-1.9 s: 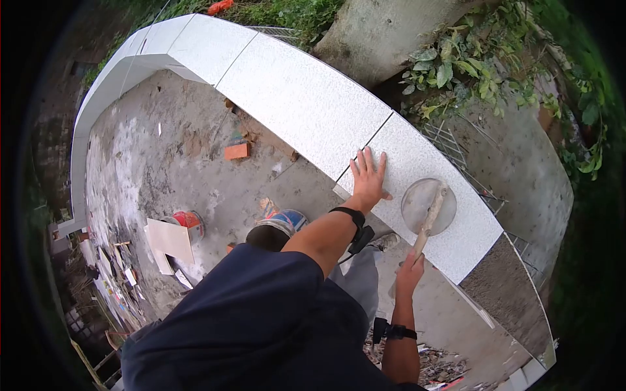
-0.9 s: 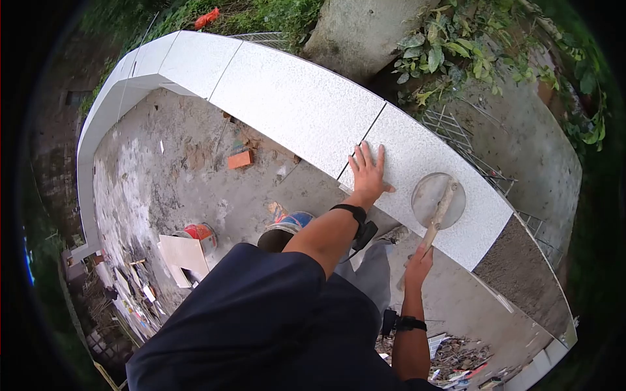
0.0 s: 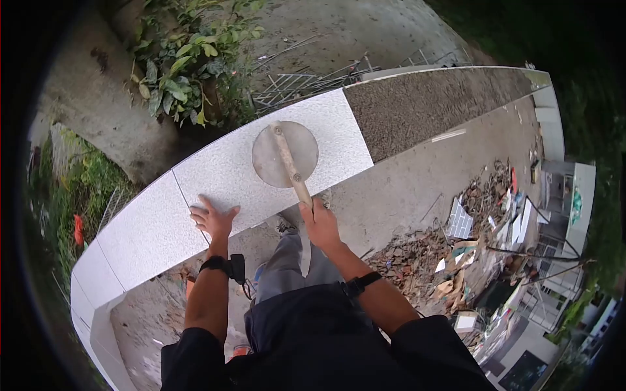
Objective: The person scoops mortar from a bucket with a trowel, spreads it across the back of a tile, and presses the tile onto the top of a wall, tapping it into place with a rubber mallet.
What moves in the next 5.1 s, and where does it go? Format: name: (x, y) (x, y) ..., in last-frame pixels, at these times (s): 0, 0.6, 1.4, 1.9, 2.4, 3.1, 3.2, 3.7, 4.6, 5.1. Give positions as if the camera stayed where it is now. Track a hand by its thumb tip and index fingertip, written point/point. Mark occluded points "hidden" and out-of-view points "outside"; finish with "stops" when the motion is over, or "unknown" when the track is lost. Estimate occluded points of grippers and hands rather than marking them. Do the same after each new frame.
round tile beater with wooden handle: (289, 163) (320, 146) (319, 146) (320, 153) (326, 158) (317, 154) (322, 153) (280, 152) (265, 163) (267, 171)
right hand: (302, 205)/(311, 206) (324, 176)/(331, 183) (323, 184)/(328, 190) (324, 188)/(329, 194) (328, 187)/(333, 195) (330, 186)/(330, 194) (329, 187)/(328, 196) (293, 184)/(299, 191) (283, 195)/(289, 196) (286, 203)/(292, 209)

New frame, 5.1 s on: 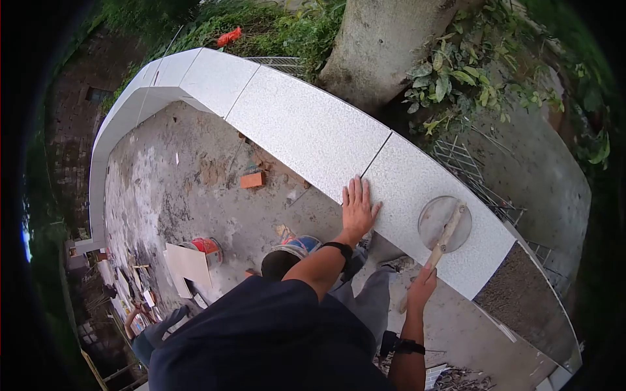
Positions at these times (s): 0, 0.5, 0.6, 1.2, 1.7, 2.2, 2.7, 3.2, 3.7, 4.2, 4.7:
round tile beater with wooden handle: (445, 233) (430, 239) (431, 239) (429, 240) (436, 254) (475, 287) (478, 286) (484, 280) (489, 275) stops
left hand: (380, 203)/(365, 180) (378, 201)/(363, 180) (380, 202)/(364, 180) (387, 193)/(371, 171) (398, 197)/(391, 174) (485, 236)/(499, 222) (485, 237)/(497, 223) (487, 238)/(498, 224) (484, 234)/(499, 221) stops
right hand: (429, 264)/(422, 269) (418, 270)/(413, 274) (418, 269)/(413, 273) (416, 274)/(410, 278) (424, 285)/(420, 290) (453, 313)/(448, 317) (456, 309)/(451, 312) (462, 306)/(457, 310) (469, 300)/(464, 305) stops

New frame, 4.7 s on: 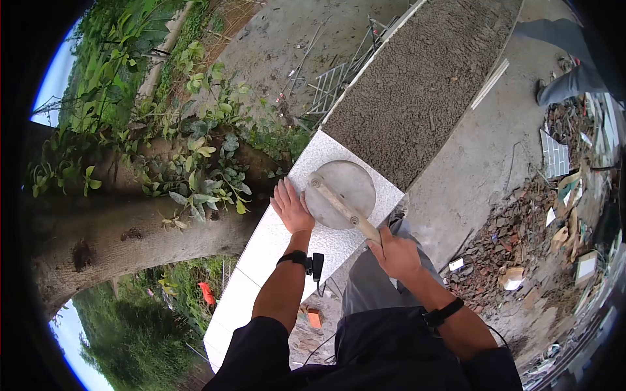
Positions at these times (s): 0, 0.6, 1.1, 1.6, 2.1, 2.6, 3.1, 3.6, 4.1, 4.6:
round tile beater with wooden handle: (342, 203) (346, 212) (346, 220) (297, 264) (302, 272) (304, 273) (301, 272) (308, 261) (320, 244) (336, 219)
left hand: (304, 194)/(286, 180) (334, 268)/(313, 248) (314, 288)/(292, 273) (289, 311)/(263, 296) (290, 312)/(264, 296) (290, 312)/(263, 296) (290, 312)/(263, 297) (290, 312)/(263, 298) (312, 289)/(300, 277) (330, 281)/(326, 262)
right hand: (369, 241)/(383, 237) (368, 250)/(380, 248) (362, 256)/(376, 250) (318, 293)/(329, 285) (323, 300)/(333, 292) (324, 299)/(336, 291) (320, 301)/(330, 293) (327, 290)/(333, 278) (342, 275)/(354, 272) (355, 253)/(370, 249)

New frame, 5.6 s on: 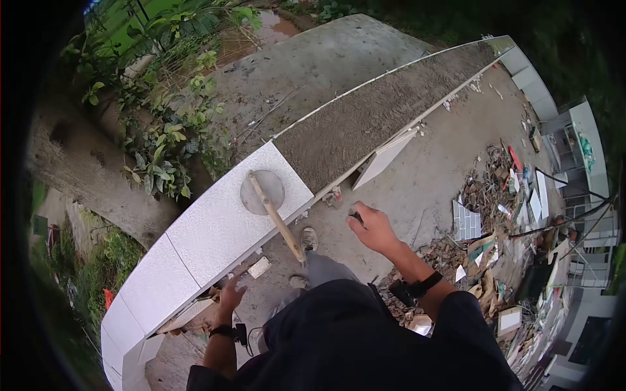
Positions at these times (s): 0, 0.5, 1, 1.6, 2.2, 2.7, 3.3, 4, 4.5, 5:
left hand: (248, 290)/(238, 276) (269, 346)/(259, 338) (327, 371)/(317, 370) (342, 384)/(329, 383) (393, 387)/(397, 384) outside outside outside outside outside
right hand: (348, 223)/(353, 215) outside (383, 288)/(378, 281) (395, 268)/(399, 262) (336, 309)/(342, 305) outside/(293, 388) outside outside outside outside

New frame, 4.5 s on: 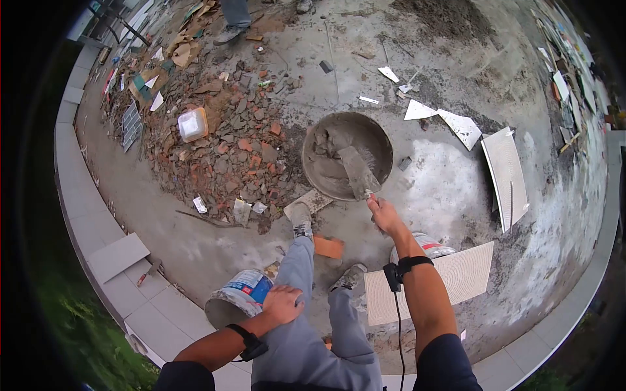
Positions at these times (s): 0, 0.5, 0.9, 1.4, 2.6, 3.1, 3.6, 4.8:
metal mortar trowel: (363, 179) (401, 217) (371, 216) (386, 154) (335, 174) (335, 170) (403, 269) (360, 146)
left hand: (300, 303)/(298, 293) (316, 310)/(313, 299) (307, 301)/(305, 291) (289, 273)/(289, 266) (269, 246)/(271, 238) (279, 268)/(280, 262) (301, 296)/(302, 292) (263, 255)/(265, 249)
right hand: (371, 202)/(374, 211) (401, 257)/(410, 255) (384, 255)/(388, 247) (408, 172)/(409, 169) (341, 184)/(346, 182) (335, 198)/(342, 196) (392, 316)/(395, 318) (368, 161)/(370, 162)

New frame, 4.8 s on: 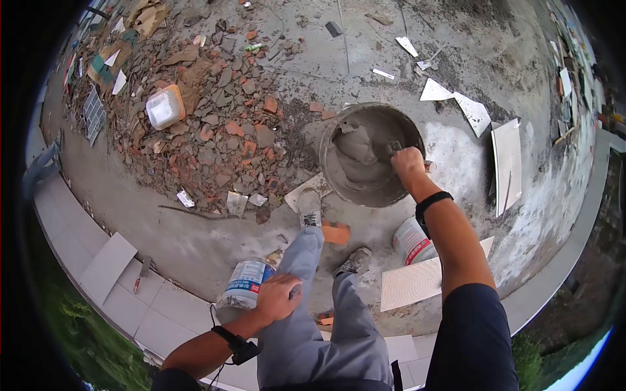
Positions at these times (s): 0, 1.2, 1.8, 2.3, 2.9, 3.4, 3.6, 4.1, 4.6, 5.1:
metal mortar trowel: (393, 149) (424, 275) (442, 337) (393, 193) (378, 169) (446, 312) (446, 305) (434, 239) (371, 181) (450, 302)
left hand: (299, 292)/(299, 284) (328, 318)/(326, 312) (338, 321)/(336, 315) (317, 307)/(316, 299) (317, 304)/(315, 294) (341, 330)/(339, 324) (348, 338)/(346, 331) (340, 328)/(337, 319) (331, 321)/(328, 313) (352, 334)/(350, 327)
right hand: (401, 168)/(403, 169) (413, 317)/(416, 315) (414, 357)/(422, 355) (400, 224)/(408, 221) (382, 201)/(392, 200) (439, 336)/(447, 329) (435, 329)/(441, 325) (433, 273)/(440, 266) (380, 201)/(385, 193) (453, 324)/(460, 318)

